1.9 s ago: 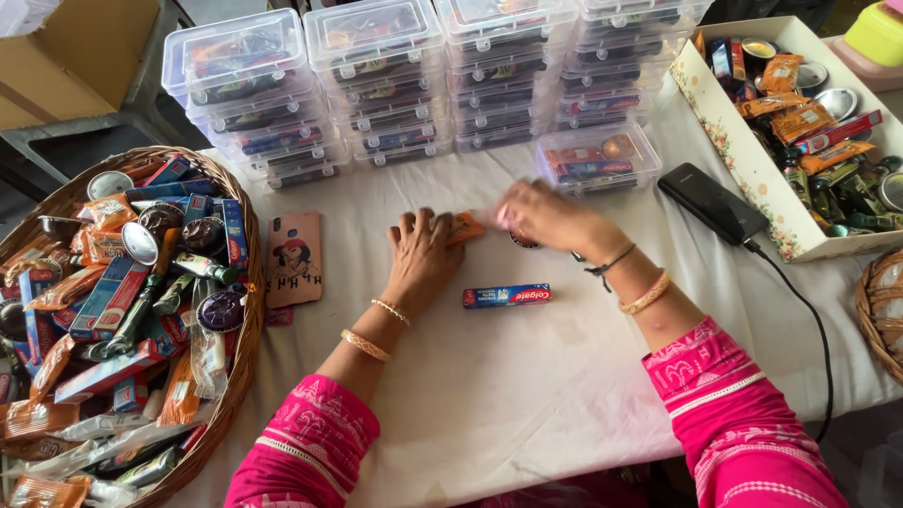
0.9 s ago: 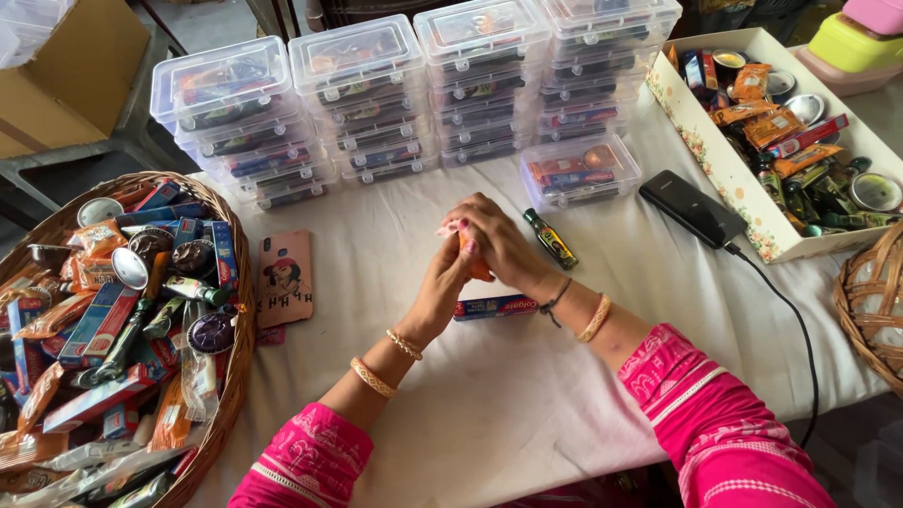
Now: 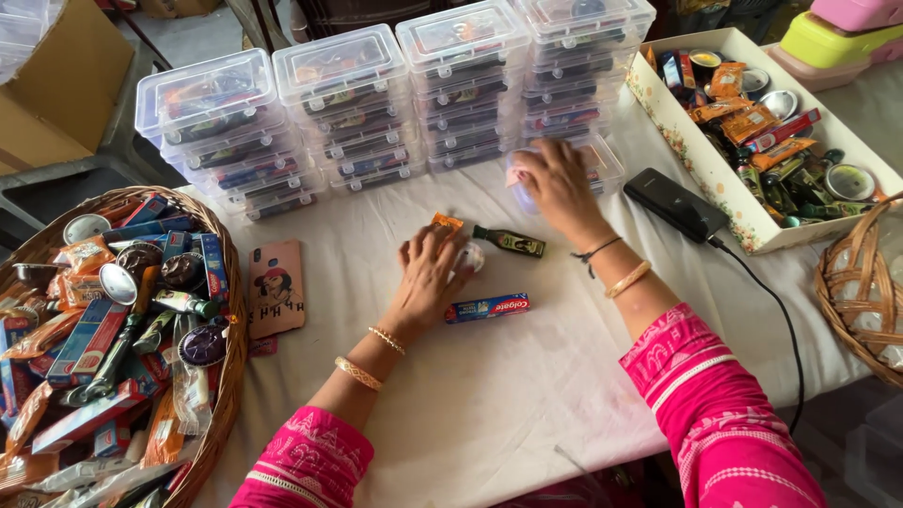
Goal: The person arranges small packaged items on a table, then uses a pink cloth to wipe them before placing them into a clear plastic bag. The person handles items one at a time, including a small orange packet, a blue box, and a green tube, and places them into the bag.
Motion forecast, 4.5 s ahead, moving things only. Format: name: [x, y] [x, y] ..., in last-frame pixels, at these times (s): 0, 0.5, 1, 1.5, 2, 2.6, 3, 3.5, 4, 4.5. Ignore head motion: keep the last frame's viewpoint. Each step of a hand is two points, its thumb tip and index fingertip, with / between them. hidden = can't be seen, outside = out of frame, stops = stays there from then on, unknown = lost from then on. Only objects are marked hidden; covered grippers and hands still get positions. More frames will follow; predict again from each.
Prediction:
small round brown cup with foil lid: [470, 257] [468, 255] [460, 255] [459, 253] [451, 253] [454, 250] [472, 253] [443, 261] [457, 246] [462, 253]
pink cloth: [518, 171] [523, 173] [530, 166] [483, 221] [428, 234] [446, 237] [509, 264] [482, 281] [482, 268] [462, 318]
left hand: [470, 271]/[464, 235] [474, 281]/[474, 244] [463, 270]/[456, 241] [463, 272]/[450, 252] [484, 299]/[482, 275] [479, 286]/[472, 272] [467, 263]/[467, 237] [459, 265]/[441, 243] [488, 298]/[479, 259] [467, 285]/[462, 256]
right hand: [521, 177]/[518, 158] [538, 174]/[538, 153] [559, 166]/[552, 153] [479, 215]/[492, 220] [447, 251]/[439, 230] [452, 253]/[437, 236] [463, 227]/[471, 246] [439, 231]/[449, 233] [445, 223]/[454, 218] [434, 280]/[442, 274]

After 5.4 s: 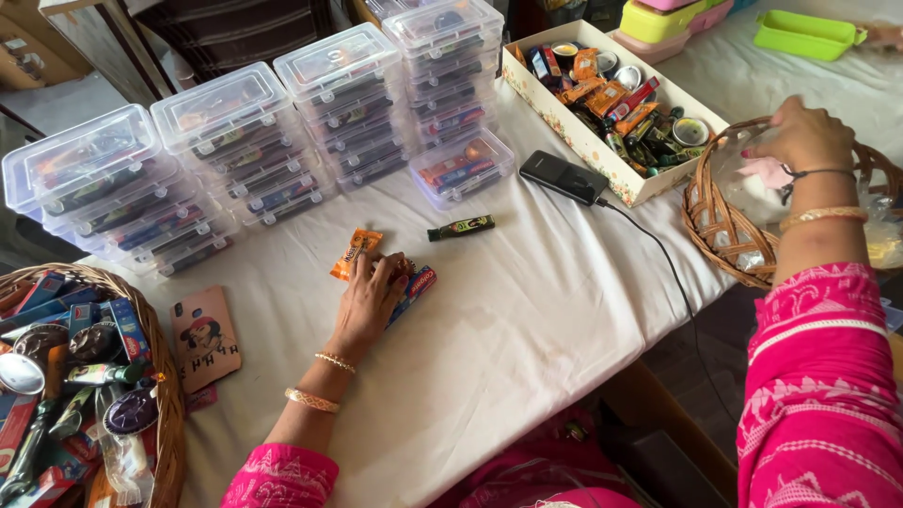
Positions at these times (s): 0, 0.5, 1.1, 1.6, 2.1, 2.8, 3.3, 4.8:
pink cloth: [763, 172] [775, 185] [780, 179] [762, 174] [778, 140] [581, 144] [427, 262] [430, 272]
clear plastic bag: hidden hidden [742, 151] [736, 157] [747, 147] [535, 127] [388, 267] [392, 285]
left hand: [404, 280]/[400, 257] [401, 284]/[397, 258] [402, 287]/[398, 261] [402, 286]/[397, 258] [401, 285]/[396, 257] [385, 267]/[389, 249] [387, 270]/[372, 236] [338, 245]/[340, 254]
right hand: [746, 156]/[782, 127] [735, 167]/[765, 152] [762, 143]/[766, 140] [739, 148]/[760, 126] [786, 92]/[786, 89] [551, 63]/[546, 62] [373, 226]/[387, 218] [375, 237]/[378, 230]

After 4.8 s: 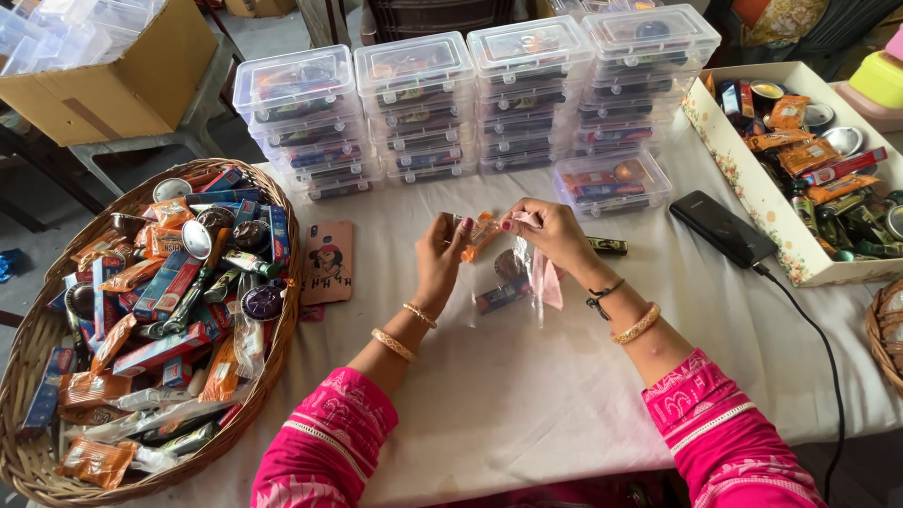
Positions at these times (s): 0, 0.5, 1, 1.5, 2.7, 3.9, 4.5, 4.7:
pink cloth: [545, 275] [559, 251] [515, 247] [489, 260] [513, 224] [518, 241] [552, 191] [601, 174]
clear plastic bag: [504, 275] [513, 247] [489, 238] [459, 227] [516, 259] [496, 283] [512, 278] [515, 280]
left hand: [468, 223]/[466, 231] [462, 226]/[463, 224] [445, 228]/[449, 219] [410, 216]/[419, 210] [484, 254]/[492, 243] [480, 272]/[469, 239] [493, 276]/[497, 246] [503, 280]/[507, 251]
right hand: [504, 225]/[507, 220] [540, 189]/[559, 182] [474, 280]/[464, 255] [484, 253]/[469, 240] [524, 223]/[511, 211] [471, 259]/[467, 221] [571, 193]/[557, 180] [619, 177]/[609, 165]

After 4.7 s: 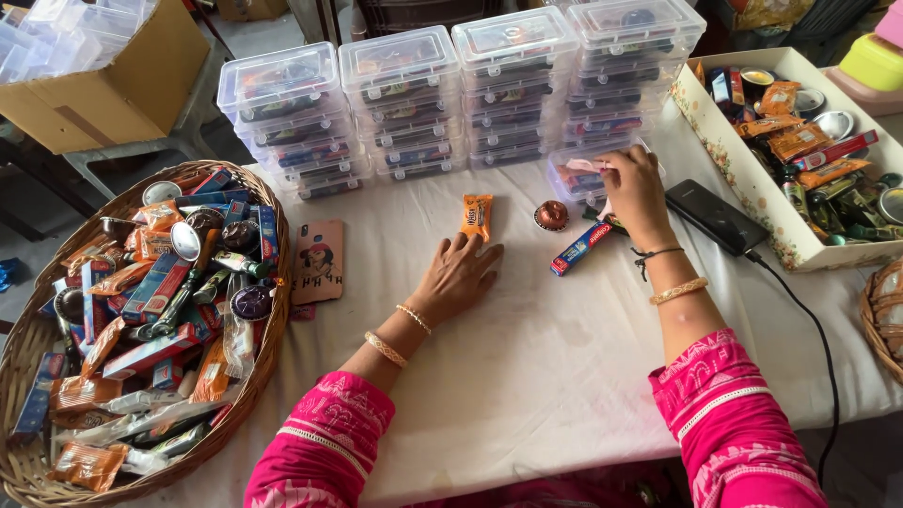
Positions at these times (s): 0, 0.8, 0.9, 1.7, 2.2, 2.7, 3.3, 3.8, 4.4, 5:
blue and red Colgate toothpaste box: [580, 247] [580, 247] [580, 247] [580, 247] [554, 245] [499, 278] [487, 274] stops
small dark green bottle: [604, 219] [604, 219] [604, 219] [604, 219] [604, 219] [604, 219] [614, 234] [504, 257] [474, 239] [486, 259]
pink cloth: [588, 168] [583, 176] [584, 176] [498, 217] [537, 230] [485, 239] [588, 213] [493, 237] [522, 232] [495, 229]
clear plastic bag: [505, 275] [507, 274] [506, 274] [510, 274] [509, 277] [500, 281] [501, 276] [495, 279] [487, 271] [487, 280]
left hand: [493, 276]/[497, 247] [498, 272]/[494, 241] [497, 271]/[494, 243] [501, 278]/[499, 260] [496, 269]/[498, 252] [485, 252]/[478, 236] [479, 240]/[468, 235] [483, 247]/[481, 224] [446, 239]/[450, 225] [454, 243]/[459, 237]
right hand: [606, 171]/[596, 159] [582, 203]/[592, 173] [581, 200]/[597, 172] [521, 215]/[506, 209] [557, 257]/[543, 232] [481, 236]/[497, 239] [584, 218]/[596, 209] [488, 234]/[489, 229] [518, 256]/[528, 232] [485, 245]/[488, 237]

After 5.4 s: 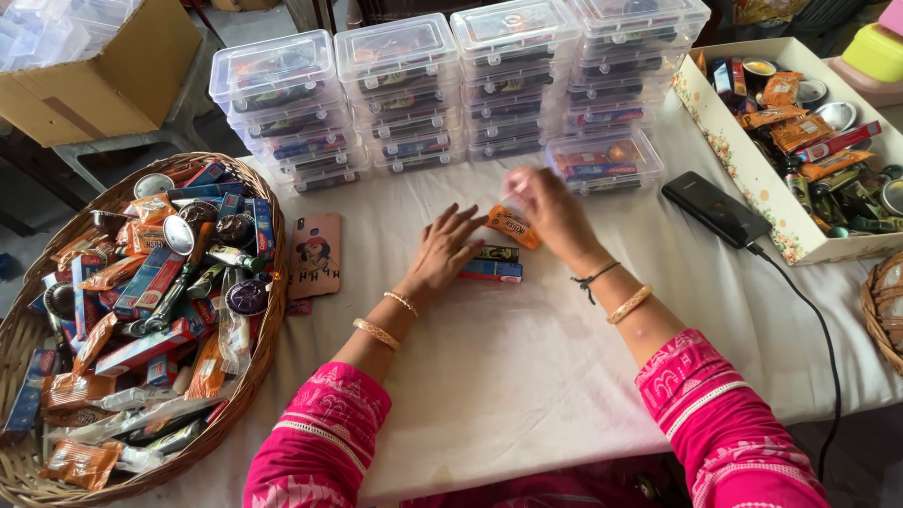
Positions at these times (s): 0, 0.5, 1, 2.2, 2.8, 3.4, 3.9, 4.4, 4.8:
small orange packet: [514, 226] [514, 226] [514, 226] [511, 226] [530, 208] stops
small dark green bottle: [492, 254] [492, 254] [492, 254] [492, 254] [492, 254] [492, 254] [493, 248] [493, 243] [489, 235]
pink cloth: [515, 198] [501, 221] [530, 231] [516, 212] [505, 255] [489, 234] [463, 229] [507, 217] [492, 242]
left hand: [481, 243]/[485, 216] [487, 250]/[486, 229] [485, 247]/[484, 226] [456, 279]/[460, 226] [439, 232]/[437, 231] [461, 233]/[456, 220] [464, 246]/[465, 238] [459, 240]/[458, 238] [452, 235]/[453, 227]
right hand: [512, 197]/[512, 180] [508, 235]/[512, 220] [539, 222]/[541, 226] [506, 218]/[510, 204] [515, 275]/[496, 249] [505, 243]/[497, 239] [470, 255]/[467, 235] [519, 218]/[524, 217] [500, 241]/[488, 229]

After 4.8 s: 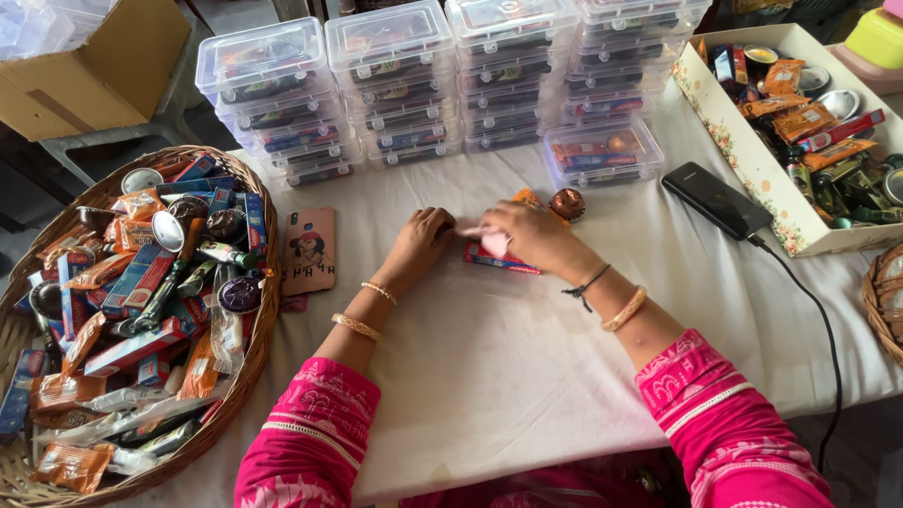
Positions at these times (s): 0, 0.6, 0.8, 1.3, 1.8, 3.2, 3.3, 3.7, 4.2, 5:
blue and red Colgate toothpaste box: [501, 260] [501, 260] [501, 260] [499, 256] [482, 239] [527, 275] [527, 275] [527, 275] [548, 264] [538, 270]
small dark green bottle: [486, 233] [476, 214] [494, 218] [512, 212] stops
pink cloth: [490, 238] [508, 216] [511, 222] [528, 192] [484, 229] [475, 215] [483, 219] [543, 219] [522, 244] [539, 211]
clear plastic bag: [494, 271] [494, 271] [494, 271] [494, 271] hidden [478, 252] stops
left hand: [449, 231]/[451, 223] [462, 215]/[453, 206] [481, 238]/[469, 219] [485, 261]/[478, 244] [470, 232]/[471, 231] [480, 268]/[458, 198] [481, 268]/[460, 199] [473, 243]/[470, 232] [471, 242]/[473, 229] [472, 242]/[465, 233]
right hand: [498, 238]/[486, 225] [499, 226]/[505, 208] [499, 209]/[516, 210] [528, 188]/[544, 186] [486, 230]/[481, 218] [498, 240]/[486, 234] [506, 234]/[493, 228] [527, 189]/[541, 200] [516, 263]/[521, 243] [521, 209]/[537, 210]

